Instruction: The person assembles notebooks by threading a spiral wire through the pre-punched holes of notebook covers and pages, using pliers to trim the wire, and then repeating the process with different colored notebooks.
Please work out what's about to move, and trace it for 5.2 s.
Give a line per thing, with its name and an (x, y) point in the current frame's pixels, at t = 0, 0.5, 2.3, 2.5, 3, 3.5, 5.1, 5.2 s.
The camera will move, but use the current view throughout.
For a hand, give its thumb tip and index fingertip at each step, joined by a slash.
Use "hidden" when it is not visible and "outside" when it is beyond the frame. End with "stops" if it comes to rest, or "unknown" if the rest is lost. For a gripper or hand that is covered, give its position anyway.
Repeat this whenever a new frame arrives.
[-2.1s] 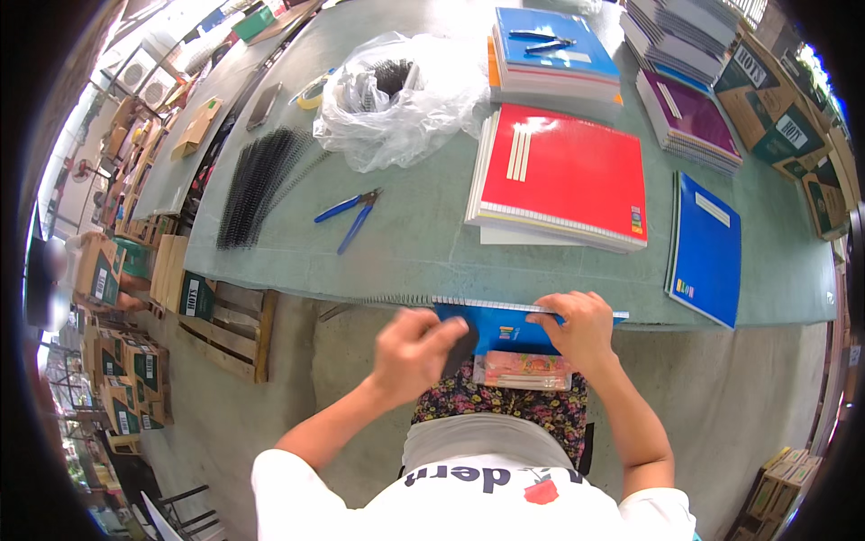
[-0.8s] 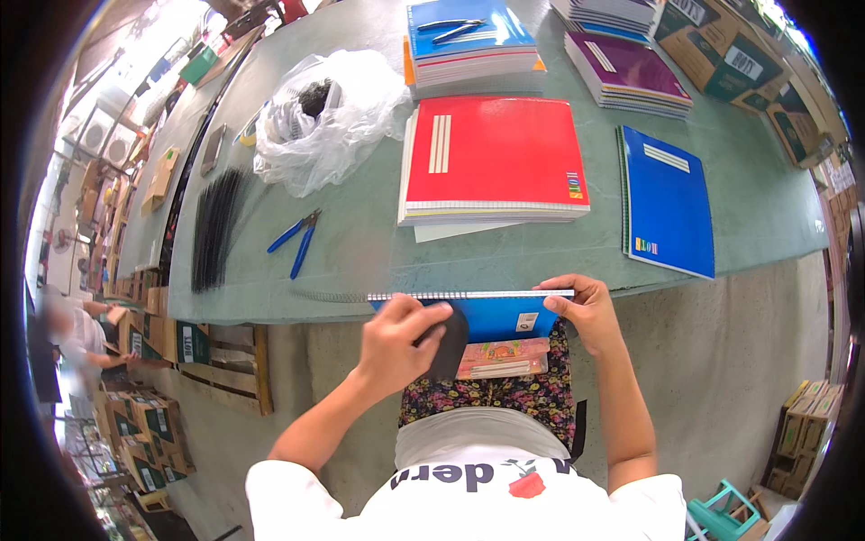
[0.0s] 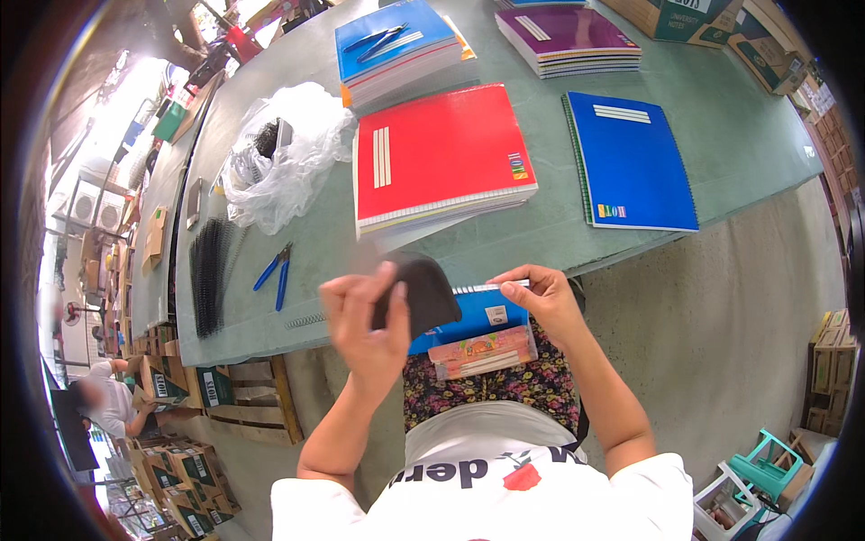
light blue notebook: (466, 314) (422, 313) (450, 312) (450, 312) (450, 311) (462, 309) (452, 320) (452, 312)
black rubber pad: (419, 293) (486, 323) (394, 168) stops
blue-handled pliers: (277, 272) (277, 272) (277, 272) (277, 272) (309, 306) (347, 343) (310, 273) (286, 242)
black spiral wire: (372, 306) (388, 301) (431, 289) (431, 289) (431, 285) (447, 275) (455, 290) (456, 280)
left hand: (426, 309)/(432, 289) (472, 304)/(484, 286) unknown
right hand: (502, 286)/(494, 286) (521, 268)/(490, 286) (541, 247)/(539, 238) (522, 248)/(521, 240) (388, 322)/(380, 297) (357, 308)/(342, 297) (363, 329)/(356, 316) (374, 322)/(368, 305)

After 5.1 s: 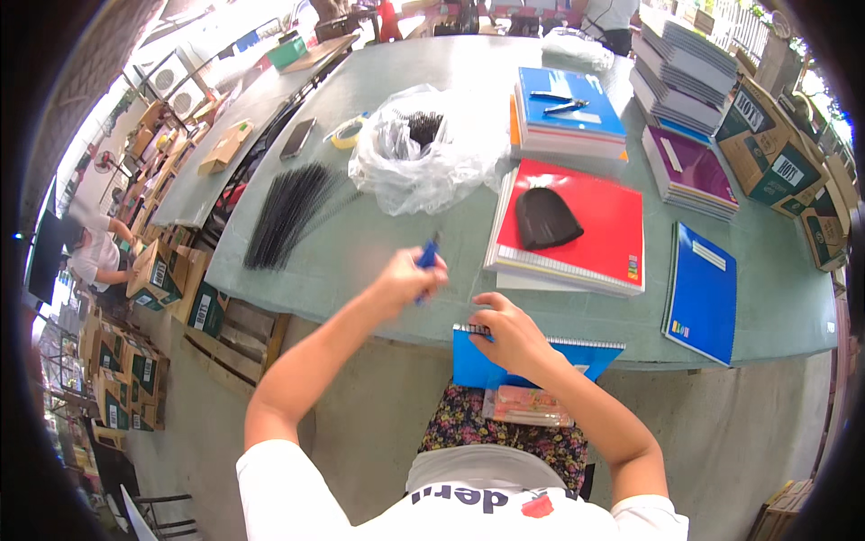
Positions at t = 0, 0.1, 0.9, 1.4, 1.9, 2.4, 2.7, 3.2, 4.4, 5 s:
light blue notebook: (534, 362) (538, 355) (757, 256) (743, 272) (721, 313) (713, 341) (692, 342) stops
black rubber pad: (546, 219) (546, 219) (546, 219) (546, 219) (546, 219) (546, 219) (546, 219) (513, 190) (426, 268) (425, 268)
blue-handled pliers: (427, 261) (422, 220) (377, 239) stops
dark blue spiral notebook: (701, 291) (701, 291) (701, 291) (701, 291) (694, 258) (766, 244) (714, 296) stops
green spiral notebook: hidden hidden hidden (676, 278) (675, 250) (717, 164) (684, 270) stops
black spiral wire: (541, 338) (545, 331) (719, 233) (729, 288) (732, 329) hidden hidden hidden hidden hidden
left hand: (445, 277)/(440, 274) (433, 233)/(428, 229) (295, 238)/(287, 231) (417, 258)/(419, 246) (679, 287)/(668, 279) (718, 226)/(709, 215) (679, 252)/(666, 223) (514, 188)/(507, 185) (449, 293)/(422, 267) (448, 292)/(421, 267)
right hand: (465, 336)/(463, 321) (480, 334)/(480, 317) (723, 247)/(734, 232) (739, 258)/(744, 253) (730, 338)/(736, 338) (745, 335)/(744, 333) (730, 320)/(738, 313) (546, 268)/(544, 236) (526, 270)/(507, 246) (528, 263)/(507, 247)

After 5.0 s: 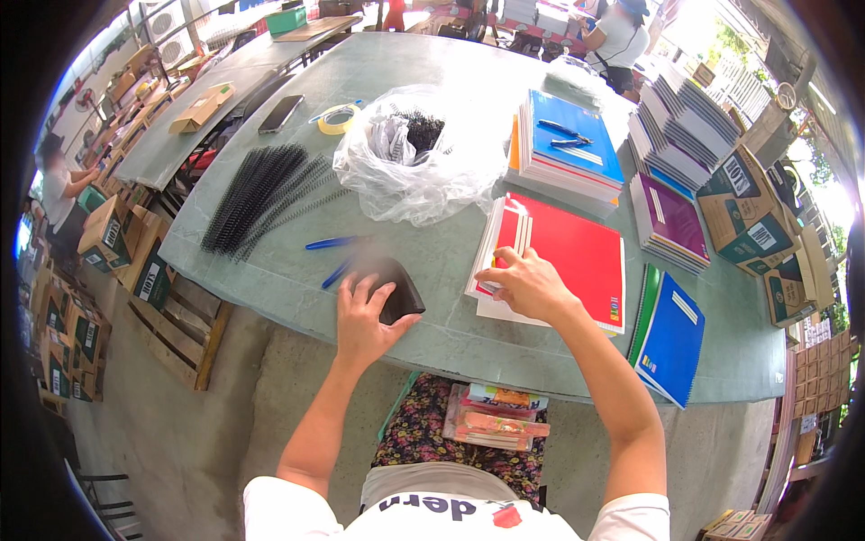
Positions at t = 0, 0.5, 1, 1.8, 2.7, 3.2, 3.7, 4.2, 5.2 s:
black rubber pad: (391, 289) (387, 279) (506, 257) stops
white-covered notebook: hidden hidden (660, 236) (502, 393) (509, 397) (508, 396) (517, 398) (514, 415) (527, 409)
stack of unbound notebooks with yellow cover: hidden hidden (650, 343) (514, 364) (517, 372) (516, 369) (539, 378) (531, 378) (531, 378)
black spiral wire: hidden hidden hidden hidden hidden hidden (286, 218) (287, 233) (345, 338)
left hand: (413, 318)/(387, 289) (411, 306)/(383, 280) (552, 266)/(573, 261) (441, 398)/(439, 377) (427, 320)/(439, 325) (252, 237)/(243, 236) (264, 249)/(254, 255) (274, 269)/(263, 266) (443, 395)/(445, 382)
right hand: (498, 297)/(478, 278) (509, 272)/(500, 252) (750, 278)/(771, 255) (536, 428)/(541, 413) (600, 375)/(598, 365) (601, 374)/(610, 359) (472, 376)/(473, 353) (470, 418)/(459, 405) (481, 413)/(473, 388)

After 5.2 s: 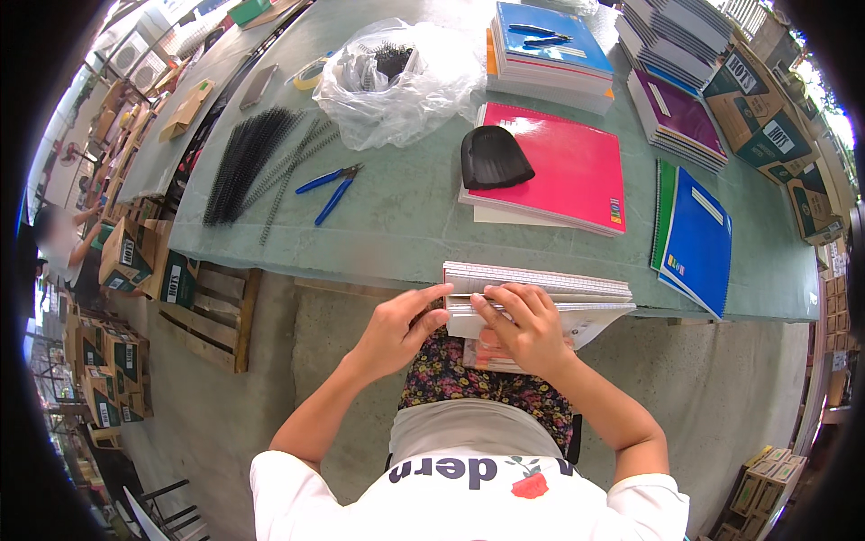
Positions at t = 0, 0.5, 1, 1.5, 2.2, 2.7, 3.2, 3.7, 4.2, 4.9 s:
black spiral wire: (340, 271) (397, 336) (406, 328) hidden hidden (425, 307) (425, 317) (387, 338) (364, 315) (388, 293)
left hand: (445, 312)/(445, 298) (463, 306)/(455, 307) (466, 298)/(456, 305) (445, 335)/(434, 295) (442, 327)/(433, 287) (437, 309)/(431, 300) (436, 304)/(437, 307) (435, 315)/(431, 308) (428, 299)/(420, 292) (465, 149)/(437, 130)
right hand: (492, 330)/(477, 301) (491, 337)/(476, 310) (486, 339)/(473, 316) (454, 314)/(462, 295) (454, 295)/(448, 283) (458, 296)/(445, 285) (482, 328)/(444, 288) (441, 310)/(462, 299) (455, 304)/(456, 293) (447, 304)/(444, 285)

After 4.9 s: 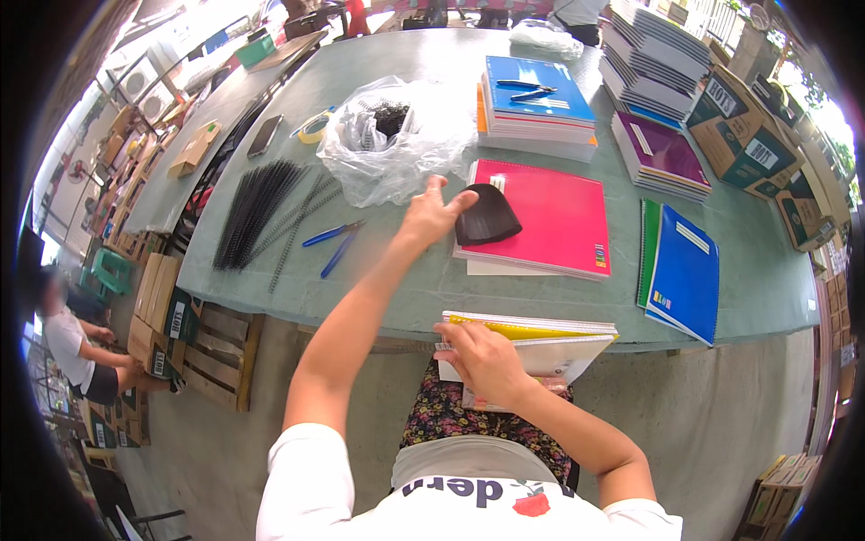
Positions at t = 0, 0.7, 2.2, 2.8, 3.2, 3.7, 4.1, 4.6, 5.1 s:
black rubber pad: (487, 216) (447, 353) (514, 350) (532, 387) (555, 393) (520, 204) (523, 214) stops
white-covered notebook: (530, 356) (516, 357) (531, 359) (508, 357) (507, 356) (494, 363) (517, 357) (510, 357) (495, 351)
black spiral wire: (395, 340) (421, 320) (507, 328) (522, 339) (553, 342) (526, 357) (529, 347) (531, 348) (499, 338)
left hand: (464, 206)/(439, 187) (439, 366)/(455, 350) (493, 345)/(505, 328) (529, 377)/(548, 366) (556, 359)/(577, 346) (520, 190)/(519, 175) (545, 360)/(546, 348) (579, 366)/(580, 346) (589, 377)/(601, 363)
right hand: (448, 350)/(445, 333) (542, 365)/(543, 350) (575, 360)/(576, 346) (589, 351)/(575, 345) (591, 345)/(564, 348) (566, 359)/(557, 344) (562, 366)/(564, 348) (577, 364)/(580, 356) (580, 371)/(584, 362)

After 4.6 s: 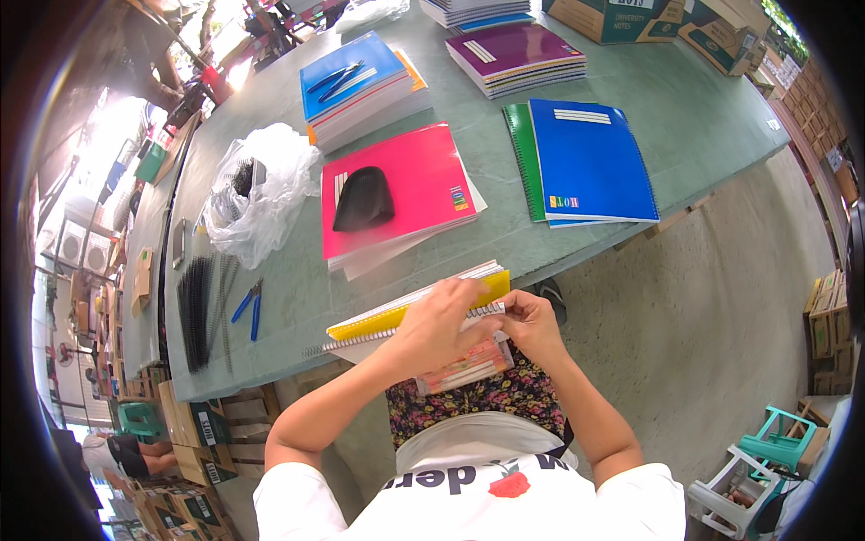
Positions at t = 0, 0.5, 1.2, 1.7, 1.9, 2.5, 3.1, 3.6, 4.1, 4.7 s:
blue-handled pliers: (250, 306) (250, 306) (277, 356) (335, 377) (337, 380) (322, 390) (176, 212) (265, 321) stops
white-covered notebook: (419, 338) (403, 340) (406, 340) (403, 345) (406, 342) (411, 336) (440, 341) (578, 92) (580, 162) (580, 162)
stack of unbound notebooks with yellow cover: (412, 306) (412, 306) (412, 306) (412, 306) (412, 306) (412, 306) (412, 306) (412, 306) (412, 306) (402, 332)
black spiral wire: (406, 330) (400, 325) (397, 317) (397, 325) (408, 320) (412, 314) (433, 337) (642, 82) (534, 159) (534, 159)
left hand: (482, 319)/(473, 299) (500, 326)/(504, 306) (288, 363)/(286, 349) (351, 385)/(358, 376) (348, 385)/(349, 382) (339, 386)/(343, 382) (197, 215)/(190, 213) (236, 322)/(223, 319) (198, 360)/(201, 363) (372, 368)/(334, 332)
right hand: (486, 315)/(487, 306) (500, 318)/(500, 307) (341, 355)/(333, 340) (352, 355)/(327, 355) (349, 352)/(335, 348) (349, 346)/(346, 337) (375, 380)/(368, 366) (621, 95)/(623, 52) (510, 198)/(501, 195) (475, 254)/(471, 254)

